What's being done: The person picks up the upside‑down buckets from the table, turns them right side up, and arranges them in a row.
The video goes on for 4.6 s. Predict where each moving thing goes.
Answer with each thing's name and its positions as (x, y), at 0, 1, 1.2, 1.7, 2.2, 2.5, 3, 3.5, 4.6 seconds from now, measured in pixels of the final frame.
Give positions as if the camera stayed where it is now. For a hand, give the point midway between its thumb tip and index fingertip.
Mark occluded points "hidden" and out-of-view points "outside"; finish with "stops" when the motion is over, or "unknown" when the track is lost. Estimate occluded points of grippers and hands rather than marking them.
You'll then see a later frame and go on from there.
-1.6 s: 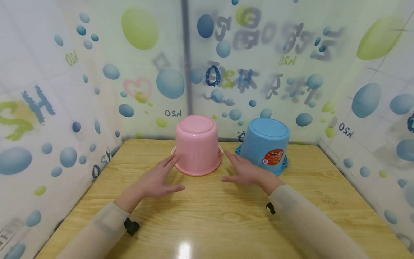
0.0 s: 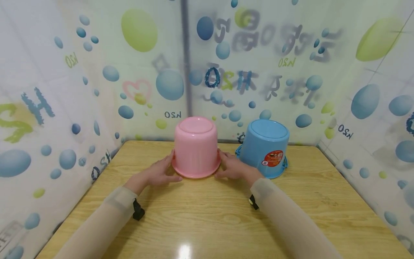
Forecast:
pink plastic bucket: (196, 147) (196, 144) (196, 143) (196, 138) (195, 134) (195, 135) (194, 139) (196, 135) (197, 136)
left hand: (174, 162) (172, 157) (171, 156) (172, 151) (170, 147) (168, 143) (166, 140) (167, 141) (169, 131)
right hand: (211, 161) (212, 156) (213, 155) (213, 150) (213, 147) (213, 146) (215, 143) (219, 139) (222, 132)

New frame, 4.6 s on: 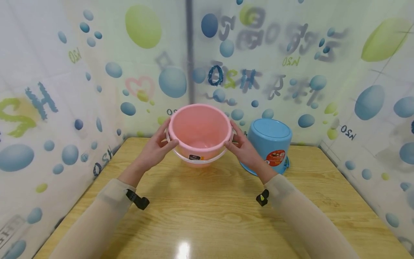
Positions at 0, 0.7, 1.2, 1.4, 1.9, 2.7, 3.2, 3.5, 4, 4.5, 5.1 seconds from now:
left hand: (171, 129) (173, 131) (172, 130) (172, 129) (171, 127) (170, 125) (168, 124) (165, 121) (179, 119) (214, 138) (240, 159)
right hand: (225, 131) (224, 130) (221, 127) (220, 126) (219, 123) (217, 121) (219, 121) (222, 118) (226, 130) (242, 146) (270, 159)

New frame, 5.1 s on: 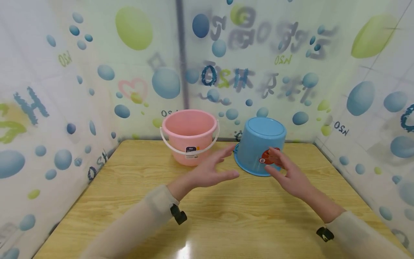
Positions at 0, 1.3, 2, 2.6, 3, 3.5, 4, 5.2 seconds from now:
blue plastic bucket: (261, 147) (261, 147) (263, 143) (262, 138) (262, 135) (262, 135) (260, 140) (256, 144)
left hand: (234, 158) (240, 156) (240, 155) (237, 148) (237, 147) (236, 141) (232, 135) (226, 141)
right hand: (264, 158) (277, 165) (277, 160) (279, 154) (280, 152) stops

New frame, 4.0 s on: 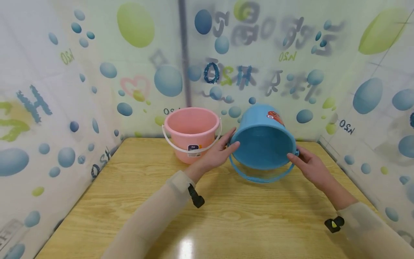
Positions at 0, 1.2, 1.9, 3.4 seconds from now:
blue plastic bucket: (263, 139) (259, 143) (259, 149) (260, 150)
right hand: (286, 149) (284, 150) (287, 144) (287, 137)

